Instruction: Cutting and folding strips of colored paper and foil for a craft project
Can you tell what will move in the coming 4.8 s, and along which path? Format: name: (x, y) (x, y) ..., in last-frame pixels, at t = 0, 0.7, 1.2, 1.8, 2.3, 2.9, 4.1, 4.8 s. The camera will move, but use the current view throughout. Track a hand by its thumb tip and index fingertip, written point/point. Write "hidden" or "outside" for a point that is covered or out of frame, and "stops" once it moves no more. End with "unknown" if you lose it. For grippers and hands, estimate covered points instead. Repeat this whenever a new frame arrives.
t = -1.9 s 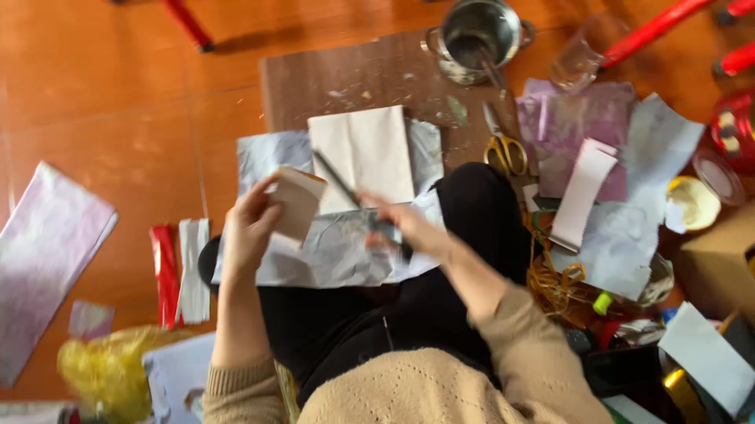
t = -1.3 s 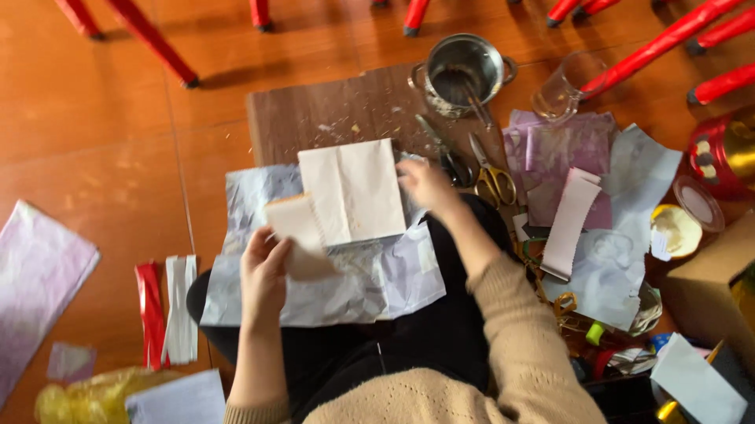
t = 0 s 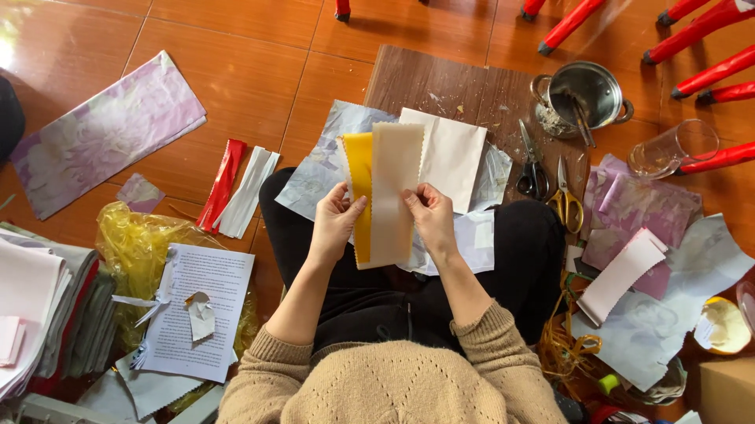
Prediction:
bunch of gold foil strips with white backs: (383, 194) (383, 188) (384, 188) (384, 189) (365, 190) (382, 193) (396, 201) (388, 227)
left hand: (370, 196)/(365, 180) (364, 192)/(372, 186) (370, 202)/(349, 169) (381, 201)/(372, 186) (354, 192)/(354, 182) (361, 196)/(328, 164) (385, 194)/(372, 176) (376, 189)/(411, 215)
right hand: (400, 189)/(406, 202) (375, 207)/(387, 189) (391, 200)/(393, 208) (392, 199)/(394, 206) (419, 191)/(421, 195) (389, 199)/(396, 205) (389, 206)/(426, 152) (426, 214)/(441, 187)

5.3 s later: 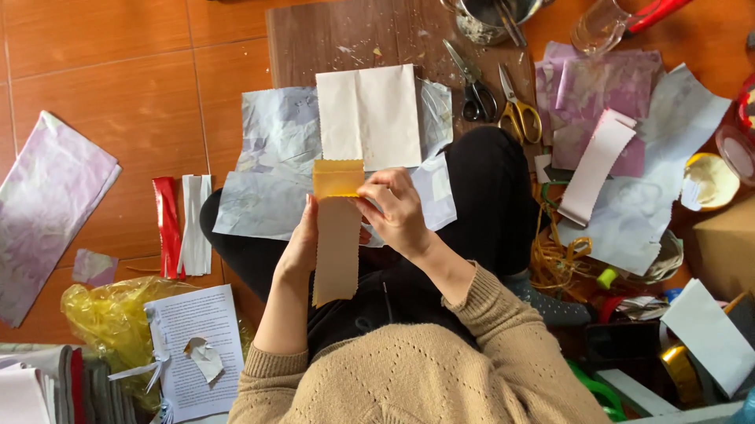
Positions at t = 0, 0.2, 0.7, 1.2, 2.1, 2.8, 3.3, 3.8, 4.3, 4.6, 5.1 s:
bunch of gold foil strips with white backs: (337, 230) (335, 229) (329, 222) (322, 211) (315, 190) (309, 199) (312, 197) (316, 193) (341, 223) (332, 231) (331, 229)
creased white paper sheet: (368, 117) (368, 117) (368, 117) (368, 117) (368, 117) (421, 53) outside outside hidden hidden hidden
single white-backed foil strip: hidden hidden hidden hidden (344, 125) (394, 24) hidden hidden hidden hidden hidden
left hand: (327, 192)/(351, 200) (328, 192)/(358, 201) (321, 178)/(339, 182) (311, 162)/(336, 175) (289, 155)/(333, 171) (281, 160)/(320, 179) unknown
right hand: (356, 194)/(357, 191) (360, 185)/(354, 186) (356, 176)/(350, 173) (350, 167)/(341, 166) (356, 77)/(349, 71) (443, 35)/(441, 28) outside (671, 199)/(685, 203) (374, 169)/(373, 148) (351, 176)/(354, 166) (355, 168)/(362, 169)

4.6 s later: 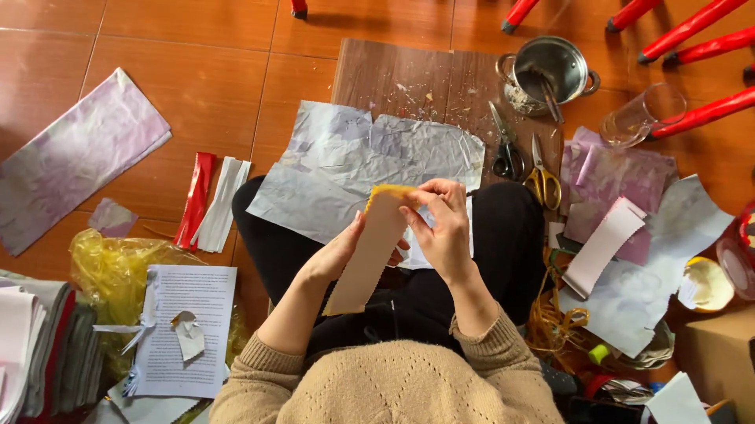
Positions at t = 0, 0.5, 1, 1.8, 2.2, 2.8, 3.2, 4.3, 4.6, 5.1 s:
bunch of gold foil strips with white backs: (369, 249) (370, 246) (370, 250) (380, 212) (367, 207) (367, 222) (369, 257) (371, 243) (373, 243) (383, 251)
left hand: (359, 205)/(402, 231) (361, 211)/(402, 234) (376, 221)/(399, 222) (344, 236)/(358, 221) (314, 222)/(313, 187) (303, 241)/(316, 229) (301, 295)/(337, 256) (375, 229)/(383, 241) (373, 225)/(385, 239) (387, 234)/(395, 248)
right hand: (404, 203)/(409, 196) (409, 198)/(416, 200) (400, 199)/(394, 190) (419, 202)/(407, 202) (428, 198)/(425, 197) (432, 211)/(425, 202) (436, 230)/(422, 231) (371, 226)/(375, 222) (374, 223)/(378, 222) (399, 202)/(404, 207)

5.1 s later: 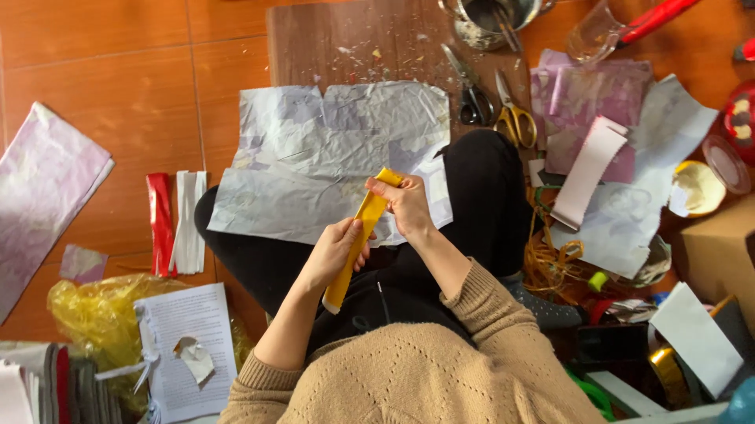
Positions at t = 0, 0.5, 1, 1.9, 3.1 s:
bunch of gold foil strips with white backs: (360, 238) (354, 232) (406, 197) (452, 208) (374, 185)
left hand: (359, 220)/(373, 230) (357, 213)/(365, 234) (384, 212)/(389, 228) (397, 239)/(395, 258) (369, 196)/(378, 196)
right hand: (365, 183)/(372, 187) (437, 148)/(432, 152) (425, 169)/(425, 181) (474, 180)/(476, 181) (584, 335)/(614, 359)

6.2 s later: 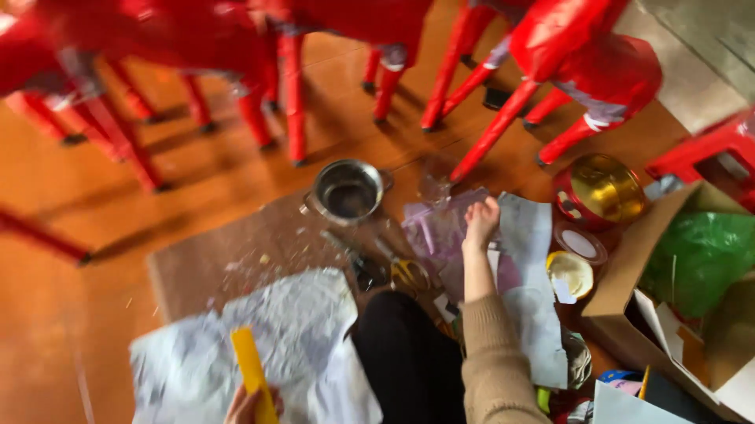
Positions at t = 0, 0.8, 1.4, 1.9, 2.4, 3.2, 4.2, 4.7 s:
black-handled pinking shears: (359, 263) (359, 263) (353, 253) outside outside (357, 377) (315, 393) outside
bunch of gold foil strips with white backs: (254, 375) outside outside outside outside outside outside outside
left hand: (257, 390)/(263, 377) outside outside outside outside outside outside outside
right hand: (477, 205)/(487, 197) outside (365, 272)/(361, 250) outside/(269, 396) outside (392, 379)/(367, 363) (345, 397)/(306, 383) outside

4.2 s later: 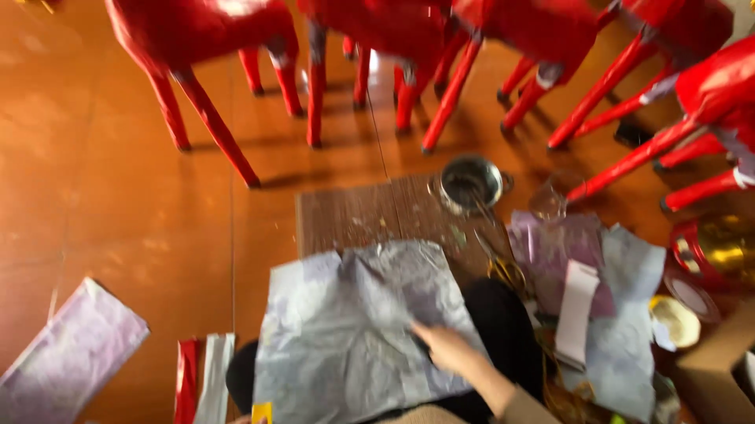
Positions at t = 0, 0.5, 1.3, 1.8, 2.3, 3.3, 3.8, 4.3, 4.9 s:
black-handled pinking shears: (415, 334) (364, 341) (329, 334) (326, 329) (318, 346) (312, 338) (319, 339) (313, 341) (313, 347)
bunch of gold foil strips with white backs: (261, 413) (299, 338) (318, 328) (323, 326) (313, 327) (313, 308) (311, 300) (311, 296) (308, 287)
left hand: (262, 390)/(257, 388) (284, 286)/(290, 301) (303, 279)/(310, 290) (304, 288)/(312, 300) (295, 287)/(304, 301) (298, 291)/(309, 303) (301, 294)/(310, 308) stops
right hand: (435, 347)/(406, 326) (372, 368)/(362, 324) (331, 368)/(335, 309) (327, 355)/(333, 313) (320, 371)/(323, 321) (318, 367)/(322, 329) (326, 380)/(331, 320) (317, 364)/(322, 327) (314, 384)/(320, 321)

